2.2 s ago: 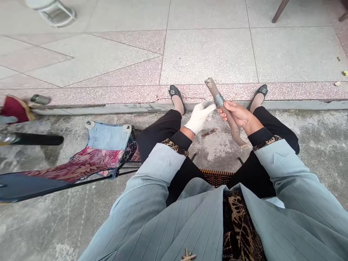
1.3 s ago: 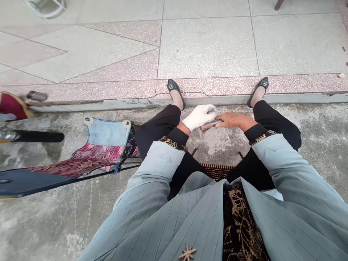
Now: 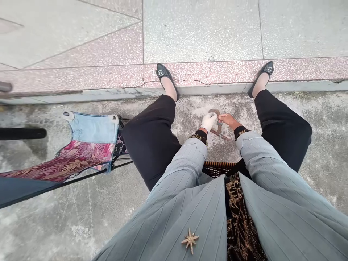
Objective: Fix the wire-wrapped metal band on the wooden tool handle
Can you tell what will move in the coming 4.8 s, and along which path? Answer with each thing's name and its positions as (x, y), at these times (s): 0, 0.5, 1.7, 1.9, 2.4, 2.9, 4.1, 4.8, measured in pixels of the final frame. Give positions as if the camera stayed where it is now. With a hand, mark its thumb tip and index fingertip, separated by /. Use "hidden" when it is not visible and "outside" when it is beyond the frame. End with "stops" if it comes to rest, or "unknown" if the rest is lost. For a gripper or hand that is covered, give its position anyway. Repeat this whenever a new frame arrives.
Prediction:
coil of thin wire: (214, 112) (213, 93) (209, 94) (208, 94) (208, 95) (210, 96) (211, 100) (210, 102)
rusty metal strip: (219, 135) (215, 127) (209, 125) (208, 125) (208, 126) (210, 125) (209, 123) (209, 133)
left hand: (216, 116)/(216, 117) (218, 101)/(218, 87) (213, 99)/(215, 97) (213, 97)/(215, 97) (215, 96)/(215, 97) (218, 97)/(216, 98) (217, 104)/(216, 106) (217, 106)/(212, 110)
right hand: (218, 118)/(218, 119) (219, 98)/(217, 99) (219, 93)/(223, 96) (219, 92)/(220, 94) (219, 92)/(218, 93) (218, 94)/(216, 94) (220, 99)/(219, 103) (218, 102)/(217, 106)

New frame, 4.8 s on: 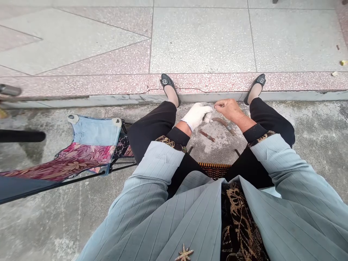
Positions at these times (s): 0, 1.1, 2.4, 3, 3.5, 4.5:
rusty metal strip: (207, 136) (204, 127) (208, 128) (209, 125) (211, 136) (202, 130)
left hand: (215, 110)/(210, 114) (212, 110)/(212, 110) (212, 108)/(212, 108) (212, 109)/(212, 109) (215, 112)/(213, 115) (212, 110)/(214, 108)
right hand: (216, 107)/(215, 111) (223, 113)/(221, 117) (218, 112)/(216, 111) (219, 107)/(216, 108) (216, 108)/(216, 109) (218, 109)/(218, 113)

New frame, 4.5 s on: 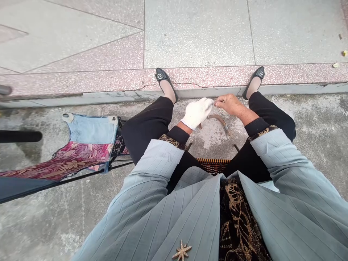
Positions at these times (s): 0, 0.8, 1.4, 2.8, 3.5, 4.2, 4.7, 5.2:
rusty metal strip: (200, 126) (197, 131) (201, 126) (210, 131) (198, 128) (209, 130) (211, 122) (213, 123)
left hand: (210, 106)/(212, 103) (213, 105)/(212, 105) (210, 105)/(212, 103) (215, 105)/(211, 108) (211, 107)/(213, 108) (211, 103)/(212, 102) (212, 103)/(212, 96) (214, 109)/(216, 105)

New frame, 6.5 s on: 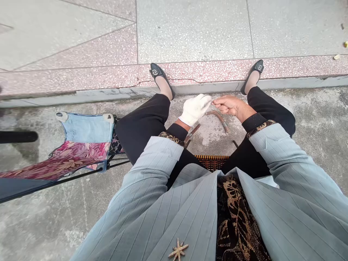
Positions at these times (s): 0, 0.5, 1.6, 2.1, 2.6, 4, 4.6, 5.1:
rusty metal strip: (194, 130) (193, 128) (209, 123) (202, 130) (209, 131) (210, 125) (209, 120) (210, 126)
left hand: (209, 103)/(211, 100) (209, 103)/(209, 105) (212, 101)/(210, 104) (205, 102)/(205, 100) (209, 103)/(209, 103) (207, 104)/(208, 104) (209, 106)/(209, 108) (210, 103)/(208, 105)

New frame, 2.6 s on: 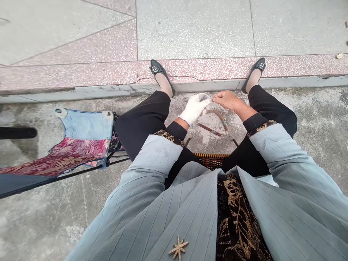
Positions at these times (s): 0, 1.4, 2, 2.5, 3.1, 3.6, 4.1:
rusty metal strip: (209, 130) (210, 123) (210, 118) (210, 124) (211, 124) (212, 122) (211, 127)
right hand: (212, 100)/(216, 103) (212, 102)/(216, 106) (211, 97)/(214, 99) (213, 98)/(217, 102) (212, 101)/(215, 105) (213, 95)/(207, 94) (212, 100)/(210, 103)

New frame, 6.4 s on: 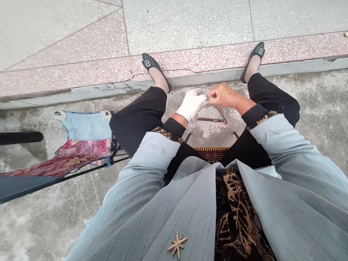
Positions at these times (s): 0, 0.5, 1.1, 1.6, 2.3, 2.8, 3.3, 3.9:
coil of thin wire: (204, 94) (205, 93) (202, 91) (212, 96) (211, 89) (197, 68) (204, 73) (204, 79)
rusty metal strip: (210, 120) (207, 110) (210, 117) (217, 116) (212, 121) (193, 117) (204, 106) (206, 107)
left hand: (208, 99)/(205, 98) (207, 98)/(207, 98) (207, 90)/(206, 93) (217, 93)/(213, 96) (213, 87)/(213, 87) (207, 68)/(206, 77) (215, 72)/(212, 79) (213, 79)/(209, 83)
right hand: (213, 99)/(215, 102) (214, 95)/(216, 97) (209, 78)/(210, 87) (220, 80)/(219, 83) (217, 85)/(217, 89) (210, 63)/(208, 65) (215, 74)/(212, 77) (214, 78)/(217, 81)

